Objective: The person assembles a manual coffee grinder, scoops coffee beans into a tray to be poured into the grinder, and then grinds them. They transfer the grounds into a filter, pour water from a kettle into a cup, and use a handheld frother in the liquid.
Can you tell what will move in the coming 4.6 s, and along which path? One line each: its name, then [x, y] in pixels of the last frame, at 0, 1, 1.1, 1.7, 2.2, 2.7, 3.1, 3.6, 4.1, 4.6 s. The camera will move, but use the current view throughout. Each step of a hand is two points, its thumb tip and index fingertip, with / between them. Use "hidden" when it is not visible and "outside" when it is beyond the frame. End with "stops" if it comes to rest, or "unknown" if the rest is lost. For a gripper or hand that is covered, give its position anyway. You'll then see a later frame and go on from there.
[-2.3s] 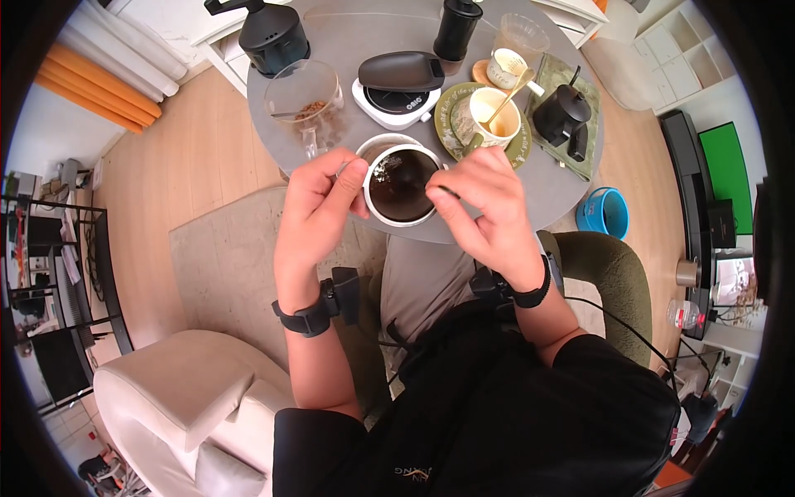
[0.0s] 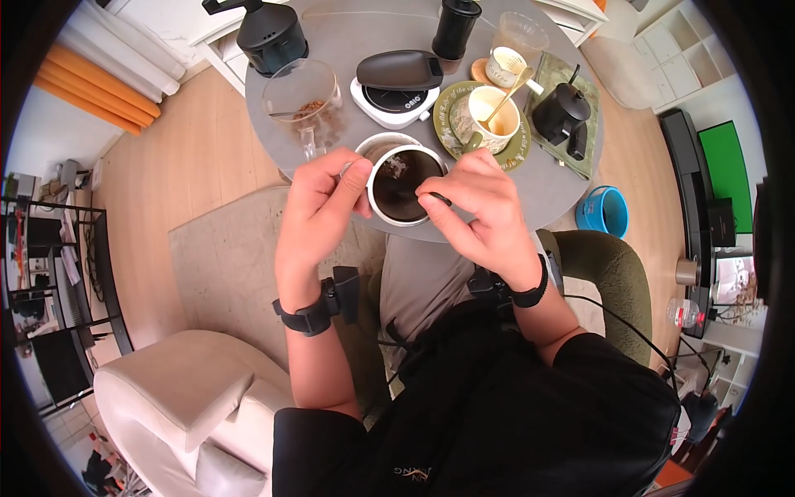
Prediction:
black plastic coffee scoop: [417, 190] [427, 167] [426, 180] [415, 181] [410, 181] [400, 194] [416, 180] [399, 199] stops
right hand: [427, 197]/[427, 190] [441, 176]/[442, 163] [441, 176]/[443, 160] [424, 188]/[429, 161] [420, 184]/[420, 171] [408, 209]/[410, 197] [422, 190]/[427, 182] [400, 220]/[400, 201] [405, 220]/[406, 205] [407, 213]/[407, 199]

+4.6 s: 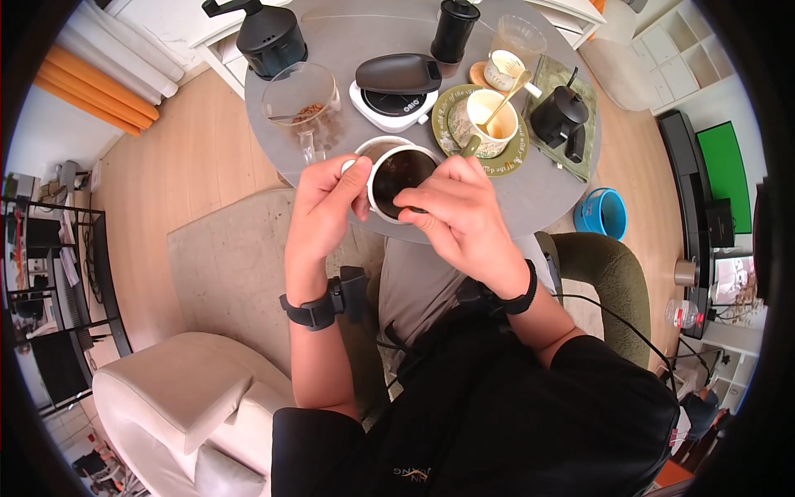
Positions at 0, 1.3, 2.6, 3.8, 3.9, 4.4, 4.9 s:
black plastic coffee scoop: [402, 201] [403, 182] [418, 199] [406, 194] stops
right hand: [406, 217]/[406, 203] [412, 202]/[413, 191] [425, 215]/[427, 202] [411, 210]/[412, 199] [411, 205]/[412, 193] [411, 214]/[411, 200] [410, 220]/[412, 205]

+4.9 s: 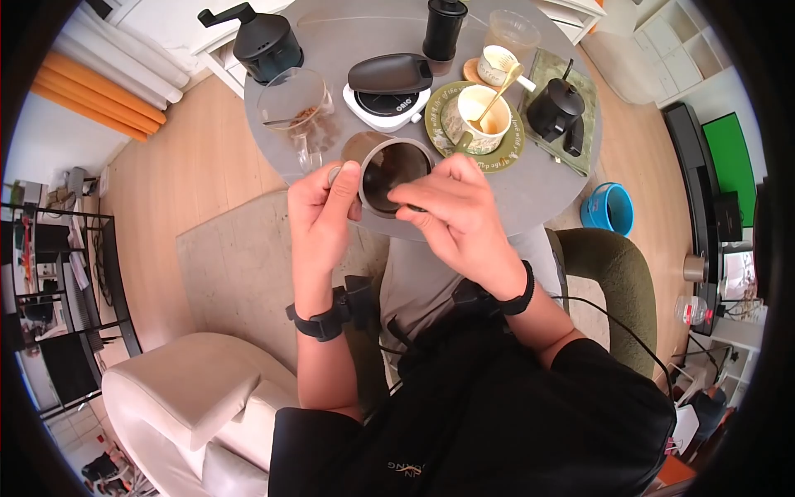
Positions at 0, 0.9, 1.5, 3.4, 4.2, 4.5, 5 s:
black plastic coffee scoop: [394, 188] [389, 204] [395, 182] [405, 183] stops
right hand: [397, 217]/[398, 202] [397, 225]/[397, 208] [399, 207]/[401, 191] [412, 202]/[412, 186] stops

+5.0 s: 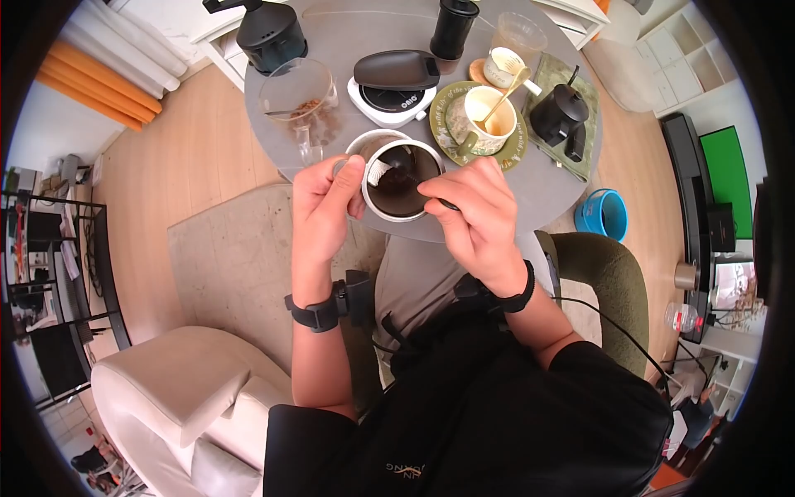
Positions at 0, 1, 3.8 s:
black plastic coffee scoop: [414, 179] [399, 193] [434, 157]
right hand: [417, 205]/[422, 189] [407, 211]/[410, 201] [491, 159]/[477, 151]

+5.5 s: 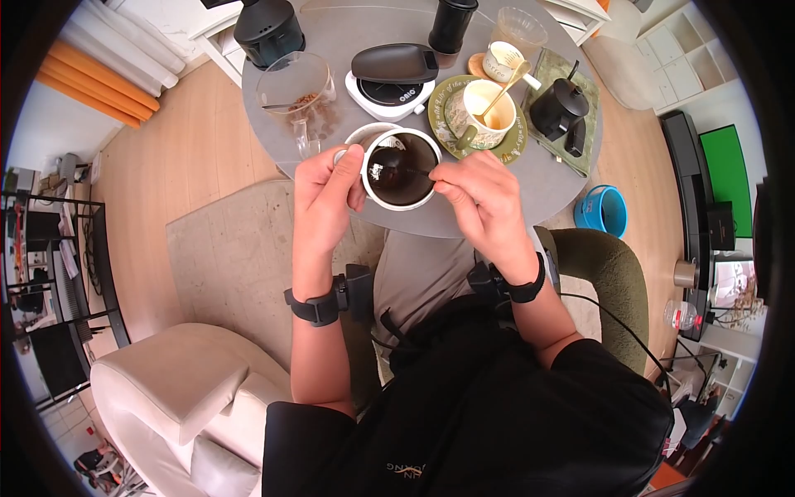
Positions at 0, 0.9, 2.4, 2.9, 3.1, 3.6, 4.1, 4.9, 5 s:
black plastic coffee scoop: [414, 169] [413, 165] [409, 170] [408, 180] [405, 182] [414, 162] [423, 153] [413, 157] [411, 163]
right hand: [433, 186]/[437, 178] [431, 189]/[433, 176] [432, 196]/[436, 182] [424, 185]/[427, 176] [422, 183]/[417, 177] [467, 147]/[446, 151] [492, 140]/[470, 141] [439, 179]/[439, 165] [433, 178]/[434, 168]

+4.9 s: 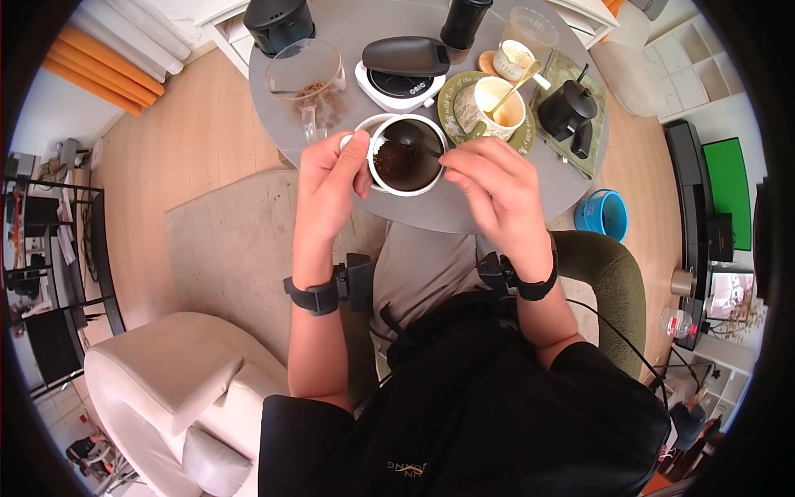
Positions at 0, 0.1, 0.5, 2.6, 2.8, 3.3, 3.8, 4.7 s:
black plastic coffee scoop: [425, 148] [423, 154] [422, 170] [439, 141] [437, 142] [435, 151] [420, 157] [408, 180]
right hand: [450, 172]/[451, 158] [444, 171]/[445, 161] [439, 168]/[438, 167] [507, 155]/[470, 152] [491, 149]/[459, 146] [441, 164]/[443, 148] [442, 178]/[443, 163] [424, 204]/[427, 189]

